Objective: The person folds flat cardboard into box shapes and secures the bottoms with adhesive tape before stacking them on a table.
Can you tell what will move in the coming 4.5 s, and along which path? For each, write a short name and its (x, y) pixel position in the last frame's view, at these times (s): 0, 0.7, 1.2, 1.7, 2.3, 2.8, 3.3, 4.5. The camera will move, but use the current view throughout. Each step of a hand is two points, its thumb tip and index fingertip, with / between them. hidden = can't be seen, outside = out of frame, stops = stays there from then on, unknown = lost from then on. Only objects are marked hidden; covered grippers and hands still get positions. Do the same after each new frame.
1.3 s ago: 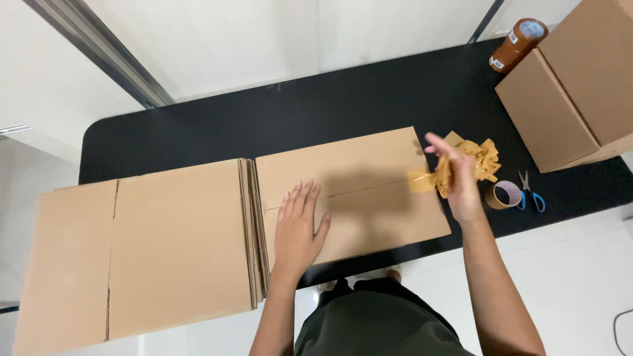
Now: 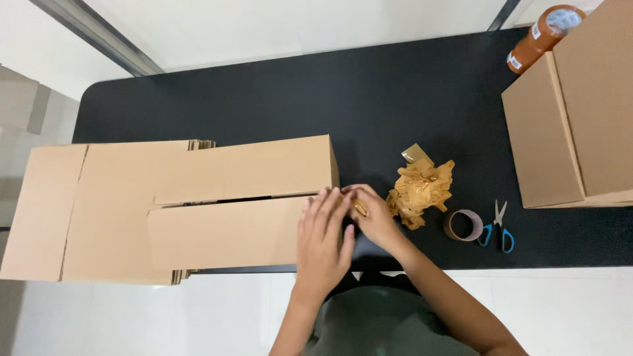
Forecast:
brown cardboard box: (245, 203) (253, 200) (253, 201) (245, 205) (215, 215) (220, 217) (199, 203) (223, 186)
strip of brown packing tape: (360, 208) (458, 173) hidden hidden hidden hidden hidden hidden
left hand: (352, 227)/(350, 197) (355, 231)/(351, 202) (358, 233)/(354, 208) (249, 241)/(230, 224) (133, 231)/(168, 259) (207, 243)/(208, 236) (100, 241)/(144, 231) (193, 264)/(110, 218)
right hand: (344, 206)/(343, 198) (441, 165)/(443, 170) (420, 181)/(429, 159) (429, 177)/(427, 166) (344, 274)/(339, 268) (362, 286)/(351, 275) (381, 262)/(357, 262) (346, 167)/(341, 178)

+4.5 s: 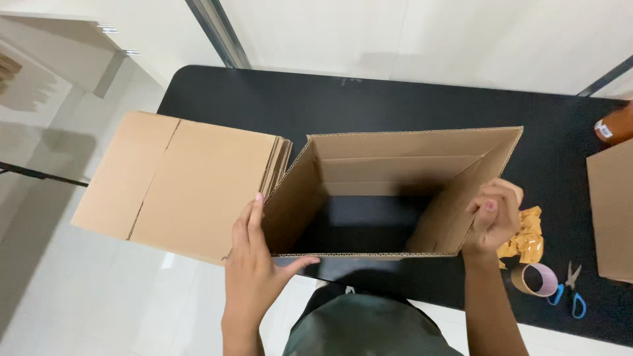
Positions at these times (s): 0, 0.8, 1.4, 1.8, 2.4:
brown cardboard box: (381, 193) (392, 220) (360, 198) (197, 165) (133, 171)
left hand: (319, 259)/(259, 198) (304, 236)/(291, 218) (239, 216)/(276, 207) (103, 162)/(116, 173) (67, 193)/(70, 196)
right hand: (494, 201)/(469, 209) (451, 219)/(468, 180) (493, 194)/(523, 193) (291, 189)/(291, 202) (175, 225)/(167, 221)

